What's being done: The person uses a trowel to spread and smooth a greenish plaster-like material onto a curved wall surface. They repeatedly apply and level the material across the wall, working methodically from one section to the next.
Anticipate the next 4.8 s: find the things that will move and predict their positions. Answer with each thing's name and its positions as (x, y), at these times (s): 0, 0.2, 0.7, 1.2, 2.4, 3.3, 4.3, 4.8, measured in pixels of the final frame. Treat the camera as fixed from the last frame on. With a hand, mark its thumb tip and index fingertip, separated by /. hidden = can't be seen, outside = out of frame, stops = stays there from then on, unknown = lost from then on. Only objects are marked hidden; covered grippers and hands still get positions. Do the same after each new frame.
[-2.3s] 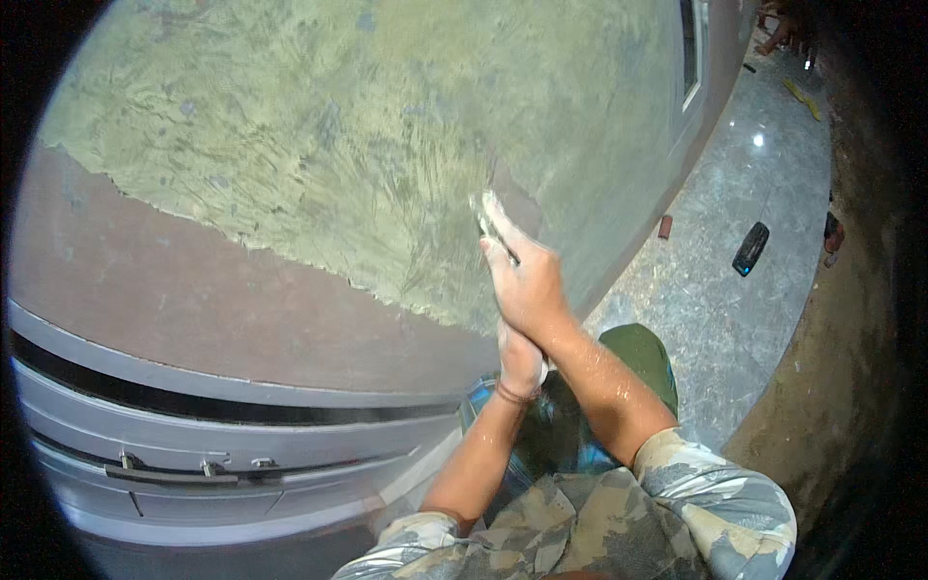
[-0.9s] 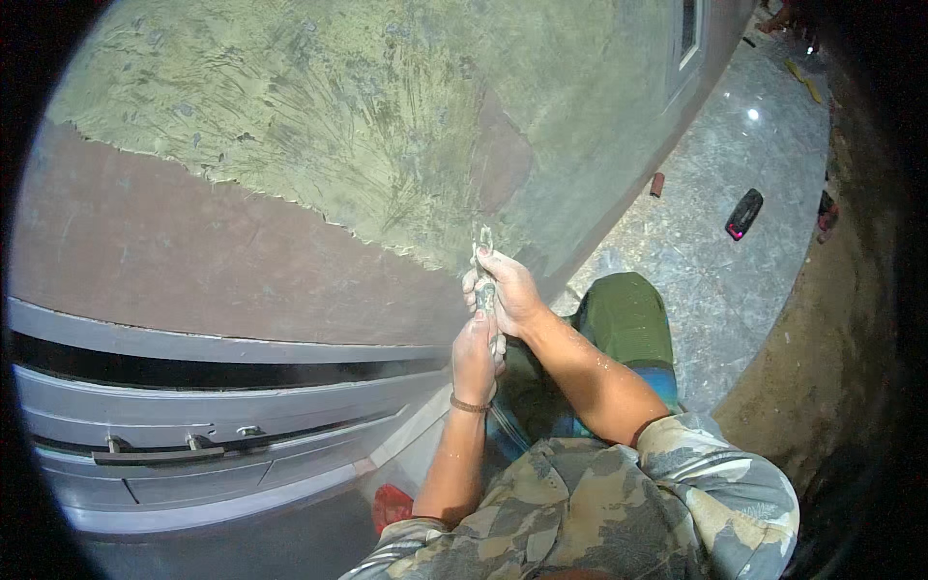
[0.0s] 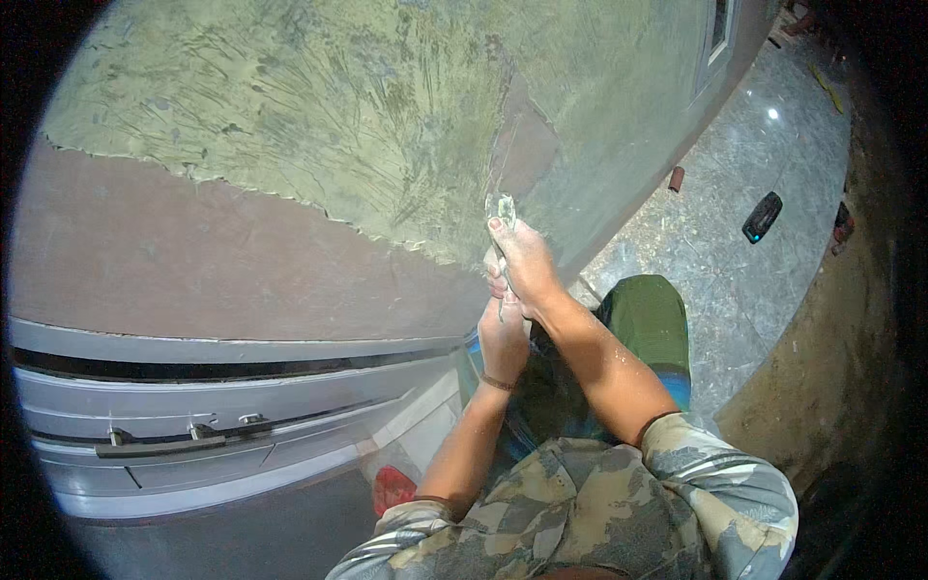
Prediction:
metal trowel (scraper): (502, 225) (495, 243) (508, 207) (503, 227) (529, 168) (542, 163) (532, 170) (549, 124)
left hand: (515, 305)/(513, 294) (508, 303)/(507, 290) (514, 294)/(518, 280) (515, 283)/(518, 262) (539, 259)/(535, 244) (554, 253)/(558, 247) (557, 257)/(563, 251) (565, 227)/(567, 224)
right hand: (492, 224)/(493, 240) (484, 231)/(488, 250) (495, 217)/(496, 234) (498, 207)/(499, 220) (520, 170)/(518, 188) (534, 171)/(530, 192) (519, 174)/(525, 197) (538, 136)/(541, 161)

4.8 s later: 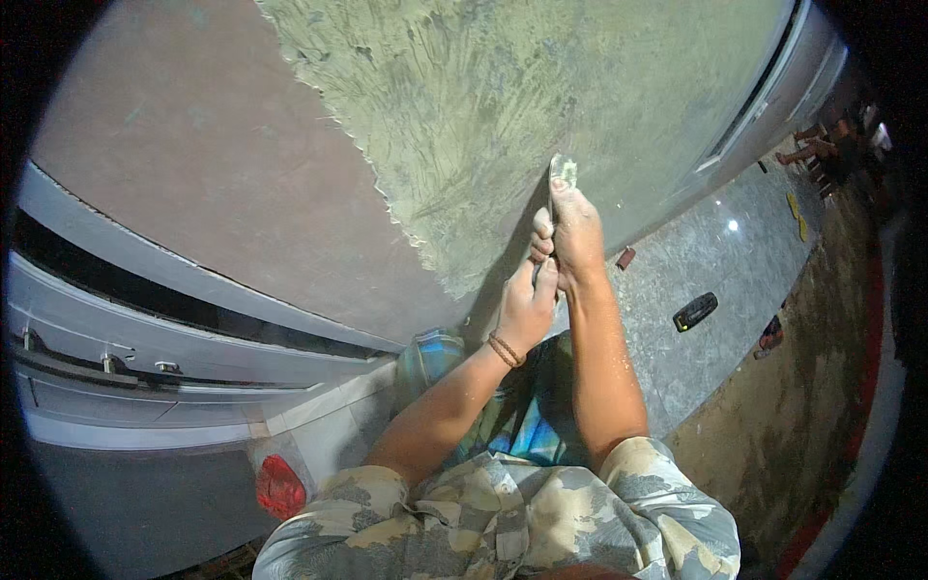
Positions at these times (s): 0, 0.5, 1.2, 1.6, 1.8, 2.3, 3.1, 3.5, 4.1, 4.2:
metal trowel (scraper): (561, 180) (560, 173) (473, 249) (465, 253) (519, 189) (515, 190) (474, 238) (487, 218) stops
left hand: (541, 271)/(539, 269) (543, 263)/(542, 268) (479, 322)/(481, 310) (469, 319)/(471, 303) (499, 280)/(499, 267) (495, 281)/(495, 281) (472, 309)/(472, 289) (481, 303)/(485, 287) (486, 304)/(486, 291) (490, 313)/(489, 304)
right hand: (551, 187)/(545, 209) (558, 175)/(551, 198) (467, 248)/(466, 269) (463, 243)/(460, 263) (515, 193)/(504, 213) (510, 194)/(502, 217) (473, 233)/(465, 252) (484, 219)/(477, 236) stops

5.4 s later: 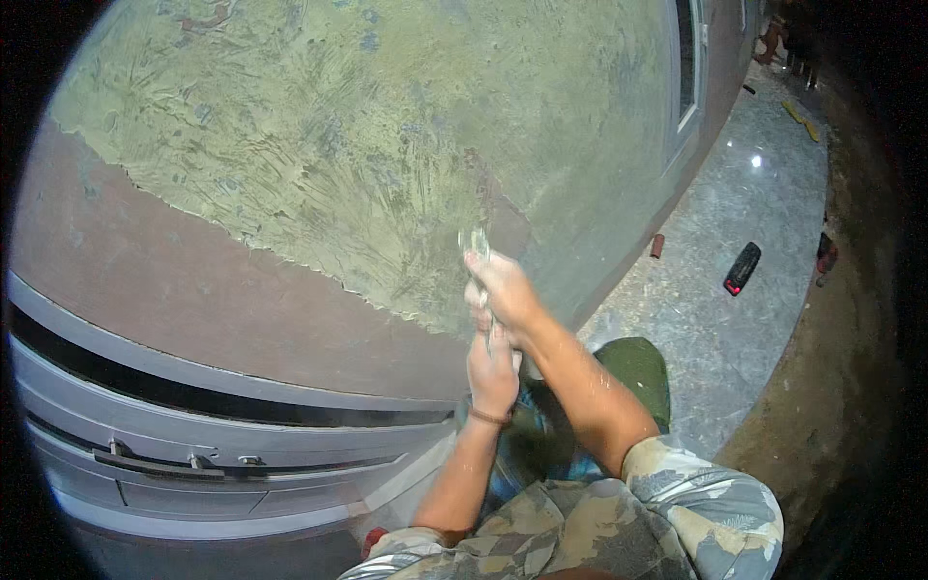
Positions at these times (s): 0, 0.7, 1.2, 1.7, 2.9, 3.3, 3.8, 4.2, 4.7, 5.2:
metal trowel (scraper): (476, 251) (478, 238) (483, 240) (500, 240) (492, 289) (495, 276) (491, 286) (500, 243) (498, 248) (482, 262)
left hand: (498, 326)/(504, 321) (491, 325)/(491, 308) (491, 325)/(493, 315) (504, 325)/(503, 312) (506, 344)/(514, 330) (522, 342)/(521, 321) (508, 347)/(521, 340) (523, 327)/(531, 323) (521, 332)/(526, 327) (518, 344)/(513, 327)
right hand: (468, 251)/(469, 270) (470, 241)/(470, 260) (479, 243)/(478, 263) (492, 247)/(486, 260) (480, 286)/(483, 300) (482, 280)/(482, 292) (480, 282)/(480, 294) (494, 253)/(494, 268) (492, 257)/(490, 272) (475, 268)/(475, 284)

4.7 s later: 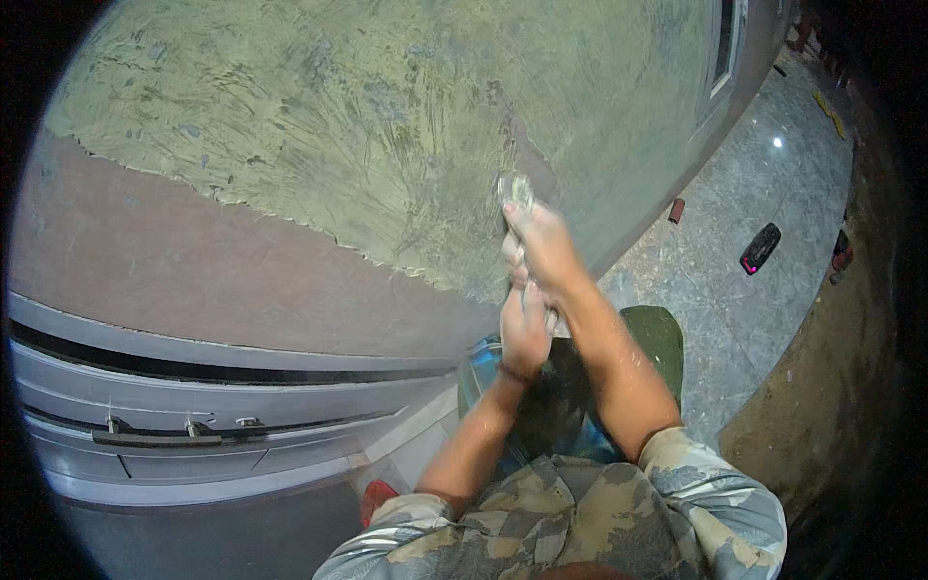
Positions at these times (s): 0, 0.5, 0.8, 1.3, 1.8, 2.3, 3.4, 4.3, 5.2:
metal trowel (scraper): (516, 199) (498, 214) (515, 174) (489, 235) (520, 162) (548, 130) (582, 355) (589, 355) (577, 329)
left hand: (536, 293)/(541, 287) (533, 306)/(528, 286) (532, 284)/(527, 270) (515, 317)/(529, 315) (526, 265)/(528, 270) (555, 214)/(553, 224) (255, 197)/(158, 154) (423, 286)/(389, 230) (569, 352)/(574, 364)
right hand: (510, 208)/(506, 225) (491, 220)/(489, 238) (507, 186)/(504, 207) (483, 237)/(486, 256) (513, 178)/(515, 197) (548, 116)/(545, 145) (579, 371)/(574, 363) (585, 369)/(583, 367) (566, 323)/(587, 282)

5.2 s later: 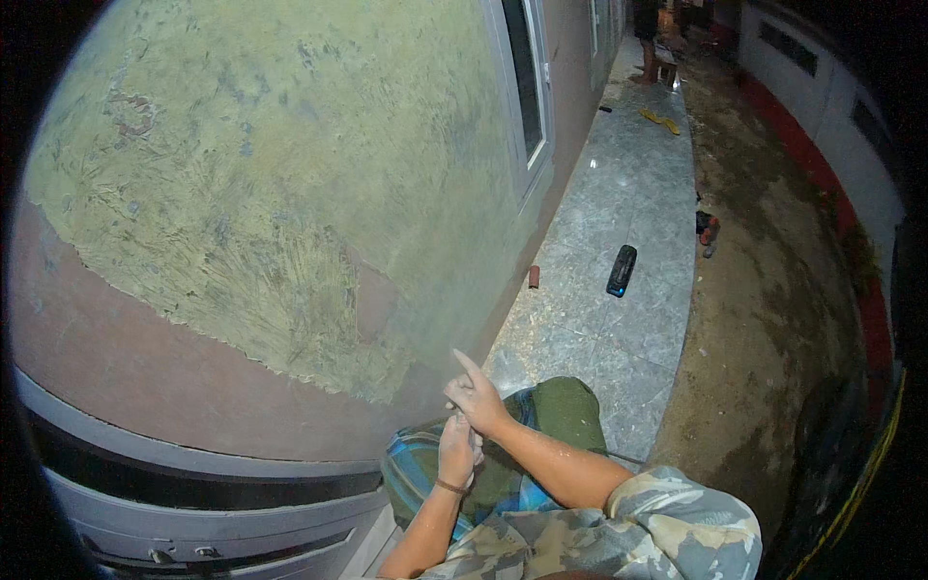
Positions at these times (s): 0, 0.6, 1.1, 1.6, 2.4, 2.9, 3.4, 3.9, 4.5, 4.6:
metal trowel (scraper): (460, 396) (383, 364) (371, 351) (375, 346) (371, 360) (373, 353) (371, 347) (376, 330) (387, 336) (390, 324)
left hand: (460, 416)/(470, 424) (394, 414)/(401, 402) (414, 412)/(408, 399) (419, 412)/(414, 401) (427, 410)/(415, 397) (418, 390)/(406, 378) (429, 411)/(419, 399) (423, 398)/(421, 391) (428, 386)/(426, 372) (426, 385)/(425, 372)
right hand: (447, 393)/(456, 357) (371, 374)/(373, 346) (361, 354)/(363, 325) (364, 352)/(365, 323) (362, 353)/(363, 323) (363, 347)/(362, 322) (360, 351)/(362, 318) (363, 338)/(364, 310) (374, 336)/(378, 309) (373, 334)/(376, 307)

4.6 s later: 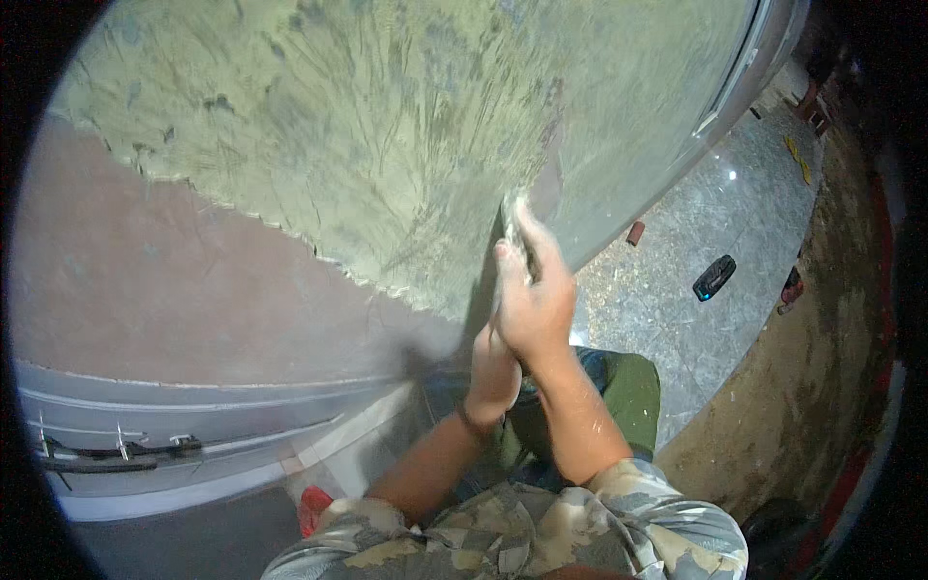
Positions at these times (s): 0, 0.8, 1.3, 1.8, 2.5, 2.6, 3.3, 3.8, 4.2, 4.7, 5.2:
metal trowel (scraper): (516, 235) (539, 188) (534, 178) (524, 184) (515, 203) (512, 208) (514, 182) (518, 161) (529, 289) (491, 338) (458, 285)
left hand: (521, 323)/(523, 305) (518, 295)/(539, 278) (538, 283)/(547, 263) (538, 286)/(551, 274) (541, 298)/(547, 277) (536, 298)/(545, 280) (534, 273)/(540, 249) (527, 245)/(544, 223) (512, 344)/(529, 342) (478, 384)/(496, 373) (441, 340)/(459, 325)
right hand: (504, 249)/(518, 212) (526, 212)/(537, 175) (528, 197)/(542, 159) (521, 201)/(536, 159) (520, 217)/(535, 172) (522, 212)/(541, 165) (518, 177)/(540, 129) (529, 141)/(551, 90) (512, 298)/(538, 252) (473, 362)/(494, 312) (449, 290)/(468, 253)

